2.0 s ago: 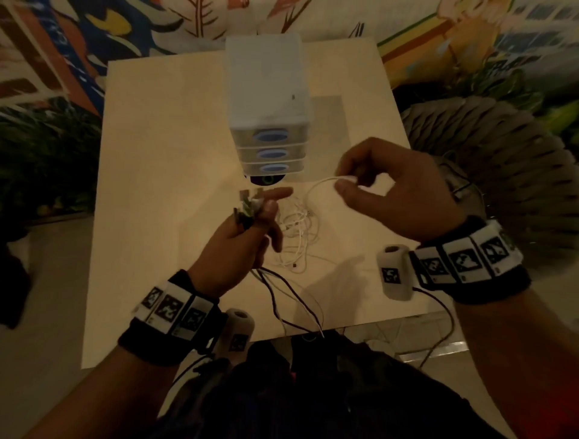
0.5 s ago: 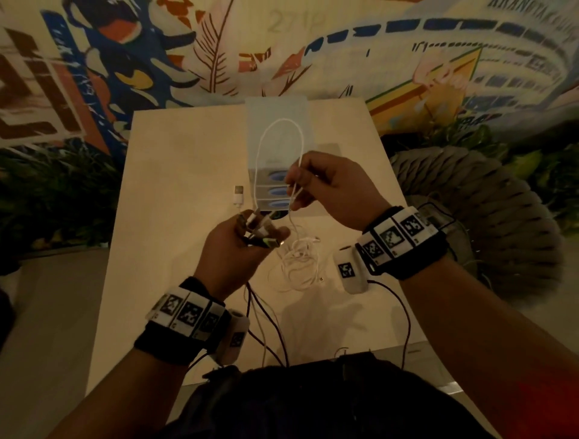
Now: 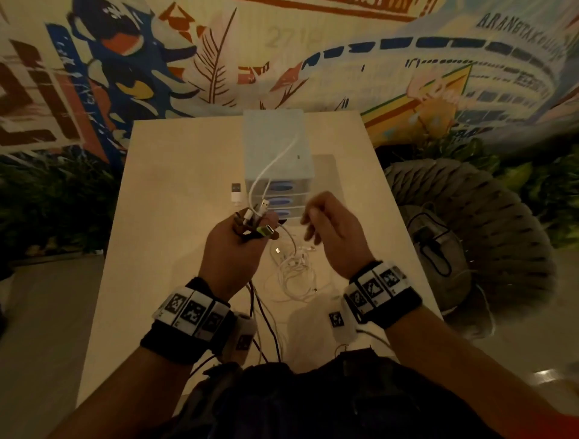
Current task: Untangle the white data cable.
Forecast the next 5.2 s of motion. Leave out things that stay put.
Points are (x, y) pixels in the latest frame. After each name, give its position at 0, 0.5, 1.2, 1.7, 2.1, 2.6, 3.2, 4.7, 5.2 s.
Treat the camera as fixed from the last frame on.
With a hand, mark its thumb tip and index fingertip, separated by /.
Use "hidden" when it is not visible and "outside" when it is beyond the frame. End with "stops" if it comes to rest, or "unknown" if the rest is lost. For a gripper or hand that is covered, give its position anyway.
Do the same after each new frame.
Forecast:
bundle of black and white data cables: (250, 246) (230, 238) (266, 241) (265, 239) (238, 236) (242, 244) (258, 247) (282, 290) (282, 294)
white data cable: (274, 163) (252, 169) (309, 175) (316, 176) (278, 187) (329, 298) (321, 310) hidden hidden
left hand: (270, 218)/(274, 221) (248, 203)/(262, 222) (292, 228)/(295, 224) (290, 221)/(295, 225) (261, 212)/(268, 234) (268, 217)/(277, 242) (294, 220)/(297, 241) (299, 234)/(318, 249) (303, 233)/(313, 232)
right hand: (312, 211)/(303, 215) (315, 233)/(307, 235) (300, 187)/(292, 185) (335, 194)/(328, 201) (418, 301)/(410, 304) (383, 378)/(388, 367) (299, 240)/(301, 270) (282, 213)/(268, 188) (267, 216)/(250, 194)

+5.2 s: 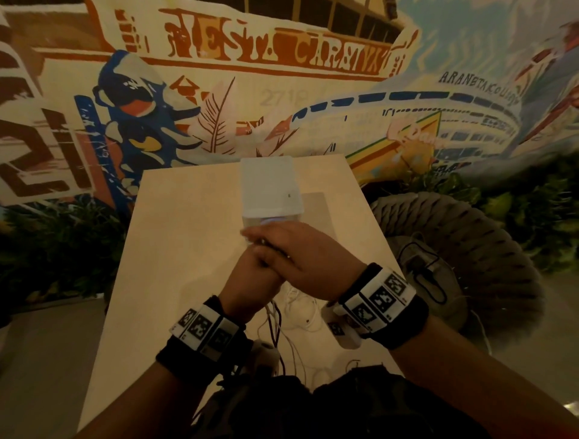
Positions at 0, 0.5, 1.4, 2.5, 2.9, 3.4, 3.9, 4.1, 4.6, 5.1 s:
bundle of black and white data cables: (274, 312) (268, 269) (262, 287) (252, 314) (256, 306) (285, 311) (266, 302) (262, 301) (244, 298) (251, 299)
white data cable: (301, 310) (301, 310) (301, 310) (300, 276) (300, 259) (314, 250) (306, 252) (305, 254) (306, 262) (286, 256)
left hand: (291, 259)/(299, 257) (273, 217)/(281, 245) (279, 234)/(281, 236) (256, 283)/(269, 285) (260, 272)/(269, 271) (296, 273)/(301, 279) (271, 267)/(277, 279) (267, 268)/(273, 279) (243, 259)/(249, 272) (258, 262)/(262, 276)
right hand: (259, 244)/(245, 227) (265, 274)/(258, 273) (307, 338)/(325, 353) (309, 283)/(308, 272) (302, 270)/(303, 272) (301, 264)/(296, 270) (320, 259)/(319, 272) (323, 264)/(322, 277) (358, 278)/(353, 286) (324, 277)/(333, 265)

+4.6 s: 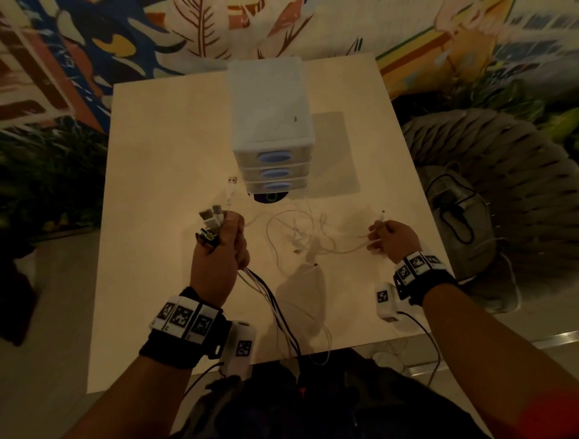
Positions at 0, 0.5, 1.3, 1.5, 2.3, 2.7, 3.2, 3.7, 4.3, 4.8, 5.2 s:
bundle of black and white data cables: (235, 262) (242, 268) (214, 265) (196, 254) (238, 270) (231, 279) (212, 293) (230, 300) (247, 289) (270, 278) (262, 259)
white data cable: (312, 234) (274, 248) (236, 249) (242, 223) (277, 341) (290, 354) hidden hidden hidden hidden hidden
white data cable: hidden (304, 273) (304, 273) (304, 273) (304, 273) (304, 273) (304, 273) (293, 254) (310, 253) (323, 247) (338, 217)
left hand: (232, 213)/(241, 231) (249, 220)/(256, 238) (223, 201)/(232, 236) (202, 185)/(218, 214) (270, 209)/(269, 229) (232, 184)/(225, 236) (228, 212)/(215, 249) (251, 233)/(245, 265) (262, 231)/(276, 245) (295, 227)/(306, 239) (278, 208)/(288, 214)
right hand: (378, 224)/(371, 233) (338, 227)/(349, 214) (239, 257)/(233, 226) (263, 215)/(283, 236) (345, 332)/(349, 341) (335, 341)/(342, 364) (360, 341)/(345, 338) (296, 263)/(302, 256) (318, 227)/(313, 231) (329, 209)/(323, 215) (371, 155)/(359, 182)

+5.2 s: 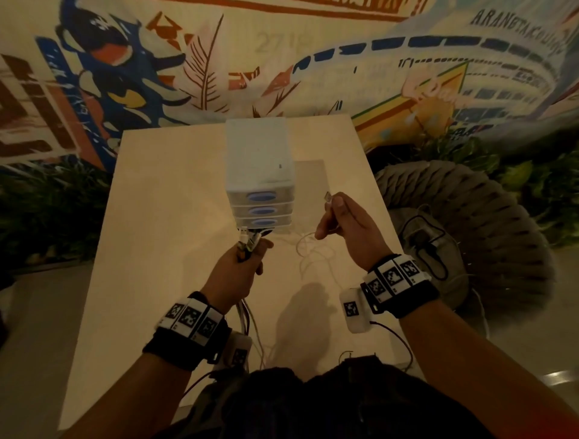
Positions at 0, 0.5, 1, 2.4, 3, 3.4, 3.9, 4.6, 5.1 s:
bundle of black and white data cables: (246, 285) (262, 281) (215, 272) (229, 282) (235, 311) (263, 332) (251, 316) (234, 269) (226, 267)
white data cable: (309, 246) (299, 252) (268, 247) (272, 372) outside hidden hidden hidden hidden
left hand: (262, 239)/(271, 245) (285, 233)/(288, 260) (221, 210)/(233, 236) (226, 208)/(246, 226) (269, 251)/(280, 263) (268, 286)/(277, 310) (278, 263)/(274, 271) (225, 211)/(237, 225) (181, 190)/(186, 215)
right hand: (339, 197)/(330, 219) (295, 220)/(307, 185) (295, 249)/(301, 251) (348, 381)/(345, 399) (327, 337)/(323, 304) (219, 243)/(210, 238) (223, 238)/(219, 174) (266, 301)/(286, 318) (329, 338)/(350, 358)

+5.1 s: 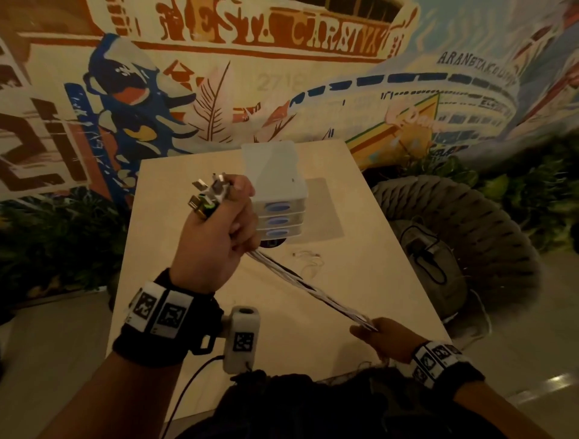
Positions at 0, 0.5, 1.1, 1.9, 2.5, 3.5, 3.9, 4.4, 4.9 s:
bundle of black and white data cables: (262, 258) (289, 272) (306, 309) (285, 248) (263, 266) (248, 282) (249, 280) (291, 286) (266, 277)
short white data cable: (308, 261) (308, 261) (308, 261) (308, 261) (308, 261) (308, 261) (315, 254) (331, 274) (325, 264)
left hand: (242, 184)/(248, 201) (292, 202)/(297, 232) (306, 255)/(305, 253) (307, 220)/(318, 223) (246, 190)/(247, 222) (247, 236)/(239, 258) (250, 234)/(257, 253) (309, 231)/(306, 254) (260, 221)/(274, 228)
right hand: (349, 327)/(370, 345) (359, 361)/(348, 322) (263, 234)/(242, 213) (282, 251)/(273, 259) (317, 323)/(340, 337) (310, 256)/(314, 253) (327, 234)/(327, 232) (313, 243)/(308, 219) (341, 274)/(331, 270)

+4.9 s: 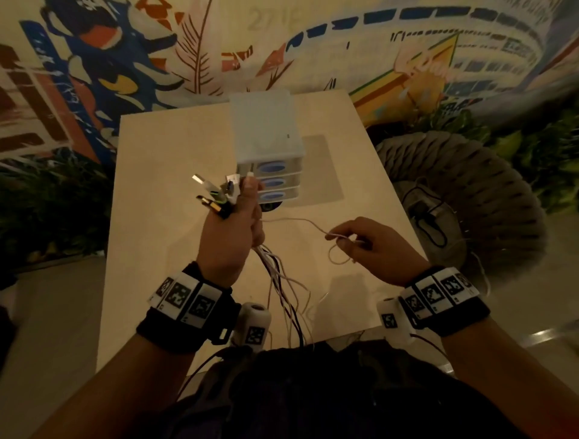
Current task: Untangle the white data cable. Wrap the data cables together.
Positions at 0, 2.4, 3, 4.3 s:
bundle of black and white data cables: (255, 246) hidden (311, 168) (283, 170)
right hand: (339, 241)/(329, 237) (216, 100)/(189, 93) (311, 116)/(263, 128) (323, 163)/(331, 209)

